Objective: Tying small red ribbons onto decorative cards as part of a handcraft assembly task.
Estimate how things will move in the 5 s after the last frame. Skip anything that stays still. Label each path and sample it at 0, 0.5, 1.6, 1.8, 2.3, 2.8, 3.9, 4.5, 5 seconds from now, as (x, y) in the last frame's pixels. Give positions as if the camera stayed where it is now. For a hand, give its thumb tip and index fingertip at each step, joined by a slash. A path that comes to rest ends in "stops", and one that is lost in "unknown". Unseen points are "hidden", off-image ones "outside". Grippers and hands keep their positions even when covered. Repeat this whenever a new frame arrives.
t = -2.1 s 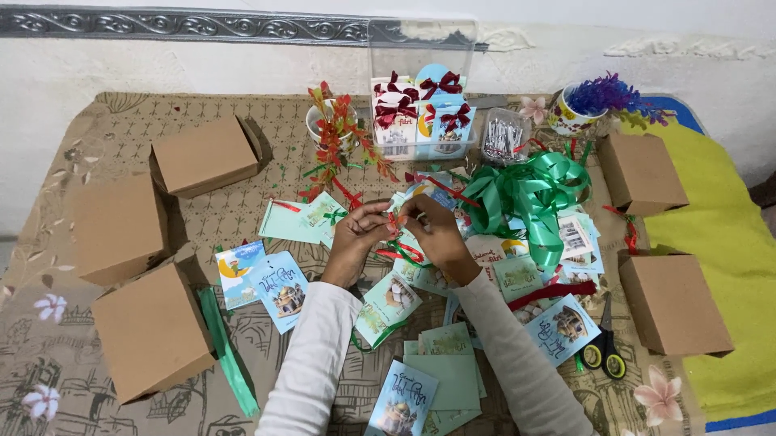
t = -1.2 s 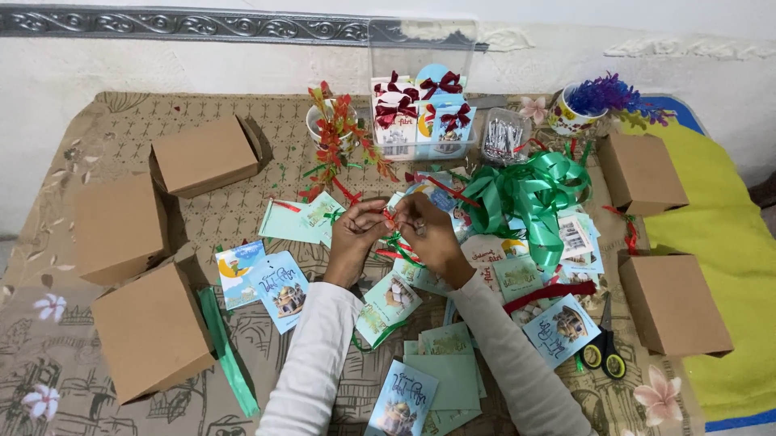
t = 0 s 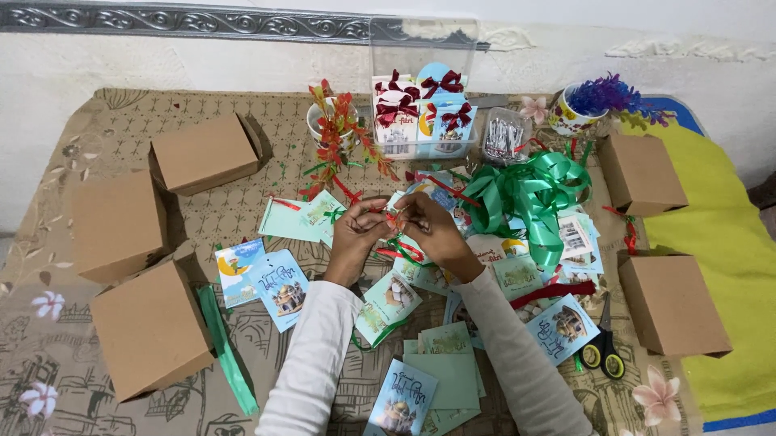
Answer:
small red ribbon bow: (394, 220) (395, 221) (402, 224) (403, 223) (404, 225) (402, 225) (395, 226) (391, 221) (378, 211)
left hand: (394, 223)/(384, 201) (395, 226)/(386, 211) (399, 231)/(393, 213) (399, 232)/(394, 205) (404, 236)/(395, 198) (401, 236)/(394, 200) (398, 229)/(390, 208) (393, 222)/(382, 199) (389, 221)/(376, 197)
right hand: (404, 225)/(396, 205) (399, 217)/(397, 215) (404, 220)/(403, 219) (407, 217)/(403, 218) (406, 217)/(402, 218) (406, 216)/(404, 218) (401, 220)/(400, 214) (401, 227)/(398, 216) (406, 223)/(403, 207)

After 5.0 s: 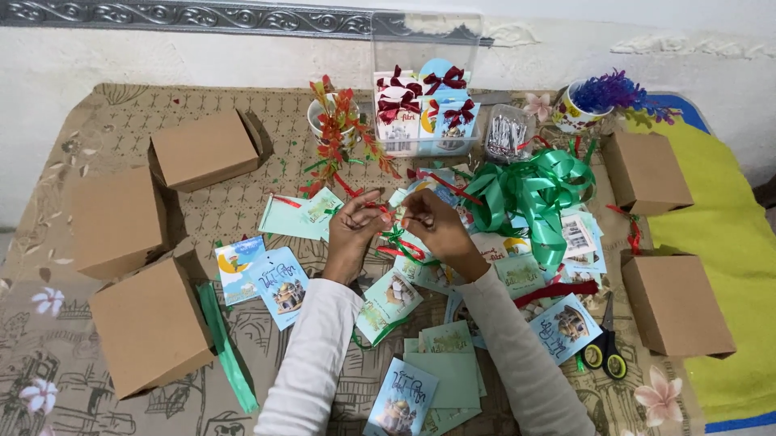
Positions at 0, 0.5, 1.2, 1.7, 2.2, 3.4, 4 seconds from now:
small red ribbon bow: (378, 208) (364, 202) stops
thin red ribbon strip: (455, 188) (448, 185) (406, 194) (404, 212) (388, 214) (377, 218) (378, 213)
left hand: (389, 218)/(377, 194) (368, 207)/(352, 190) (395, 215)/(400, 195) (397, 219)/(400, 221) (363, 204)/(366, 212) (346, 201)/(355, 208) (349, 203)/(357, 208)
right hand: (406, 220)/(404, 205) (458, 192)/(463, 186) (428, 202)/(425, 203) (417, 206)/(414, 213) (411, 215)/(410, 220) (412, 243)/(415, 241) (428, 221)/(427, 217)

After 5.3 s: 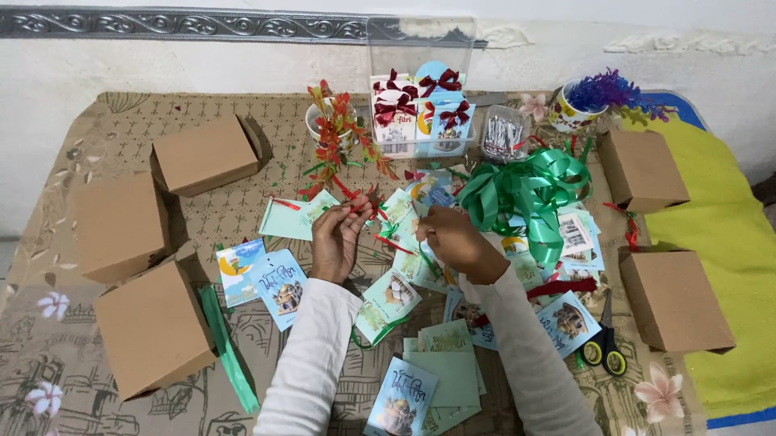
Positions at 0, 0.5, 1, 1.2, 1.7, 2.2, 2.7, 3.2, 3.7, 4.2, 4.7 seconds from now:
thin red ribbon strip: (376, 212) (392, 243) (396, 249) (397, 250) (400, 267) (397, 279) stops
short red ribbon strip: hidden (421, 181) (415, 200) (409, 203) (417, 193) (409, 199) (402, 219) (399, 219) (399, 212) (397, 225) (408, 234)
left hand: (348, 209)/(351, 218) (379, 233)/(381, 235) (392, 231)/(397, 215) (395, 226)/(391, 205) (415, 245)/(409, 244) (396, 213)/(391, 190) (408, 232)/(405, 229) (385, 213)/(389, 220) (384, 215)/(386, 222) (389, 218)/(392, 221) (405, 232)/(407, 235)
right hand: (425, 227)/(431, 231) (436, 202)/(431, 194) (438, 209)/(430, 206) (432, 215)/(425, 211) (434, 206)/(425, 203) (432, 208)/(425, 202) (422, 211)/(418, 207) (414, 222)/(411, 222) (420, 210)/(417, 211) (437, 206)/(432, 203) (508, 216)/(505, 208)

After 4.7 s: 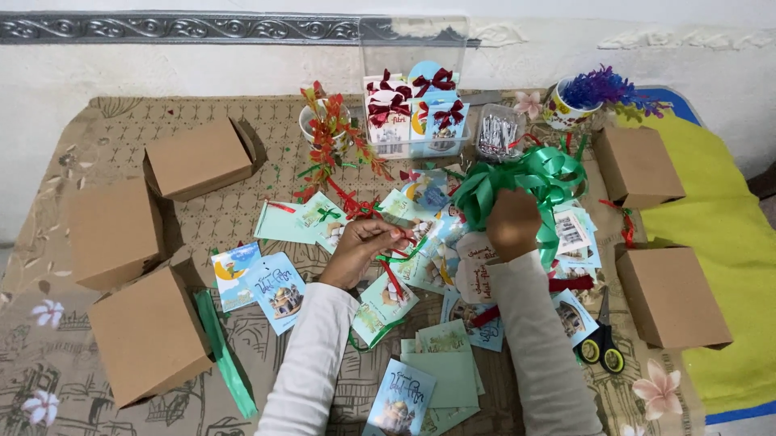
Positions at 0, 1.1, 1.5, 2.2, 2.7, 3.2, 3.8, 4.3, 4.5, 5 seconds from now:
short red ribbon strip: (404, 235) (401, 233) (397, 223) (423, 233) (415, 225) (415, 225) (415, 225) (415, 225) (415, 225) hidden
dark red ribbon: (558, 285) (558, 285) (558, 285) (558, 285) (494, 310) (459, 252) (399, 206) (412, 223) (408, 211) (380, 219)
left hand: (400, 234)/(402, 236) (394, 230)/(398, 234) (389, 224)/(392, 225) (430, 240)/(426, 230) (491, 327)/(479, 315) (449, 264)/(451, 255) (356, 213)/(353, 203) (411, 234)/(417, 231) (388, 218)/(402, 231) (353, 207)/(369, 202)
right hand: (505, 215)/(501, 207) (446, 200)/(435, 189) (422, 220)/(414, 198) (427, 224)/(419, 222) (470, 205)/(466, 191) (438, 209)/(439, 204) (434, 208)/(433, 210) (413, 211)/(409, 213) (434, 195)/(428, 197) (405, 221)/(405, 227)

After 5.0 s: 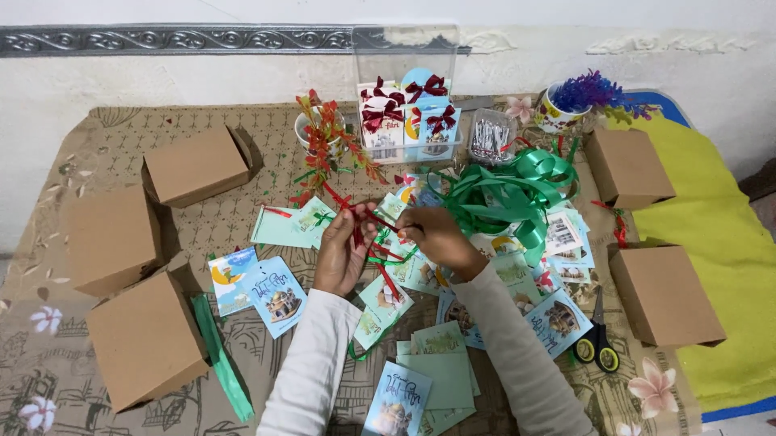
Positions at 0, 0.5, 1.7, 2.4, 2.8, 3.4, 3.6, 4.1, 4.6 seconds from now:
left hand: (348, 210)/(364, 206) (357, 214)/(370, 211) (376, 226)/(371, 221) (375, 228)/(376, 219) (374, 225)/(374, 218) (377, 222)/(377, 220) (375, 222)/(375, 219) (377, 226)/(376, 219) (384, 231)/(381, 221)
right hand: (400, 224)/(400, 230) (397, 215)/(398, 217) (382, 217)/(382, 211) (381, 219)/(374, 217) (381, 220)/(375, 216) (383, 223)/(385, 213) (380, 223)/(381, 215) (387, 221)/(384, 218) (381, 228)/(385, 218)

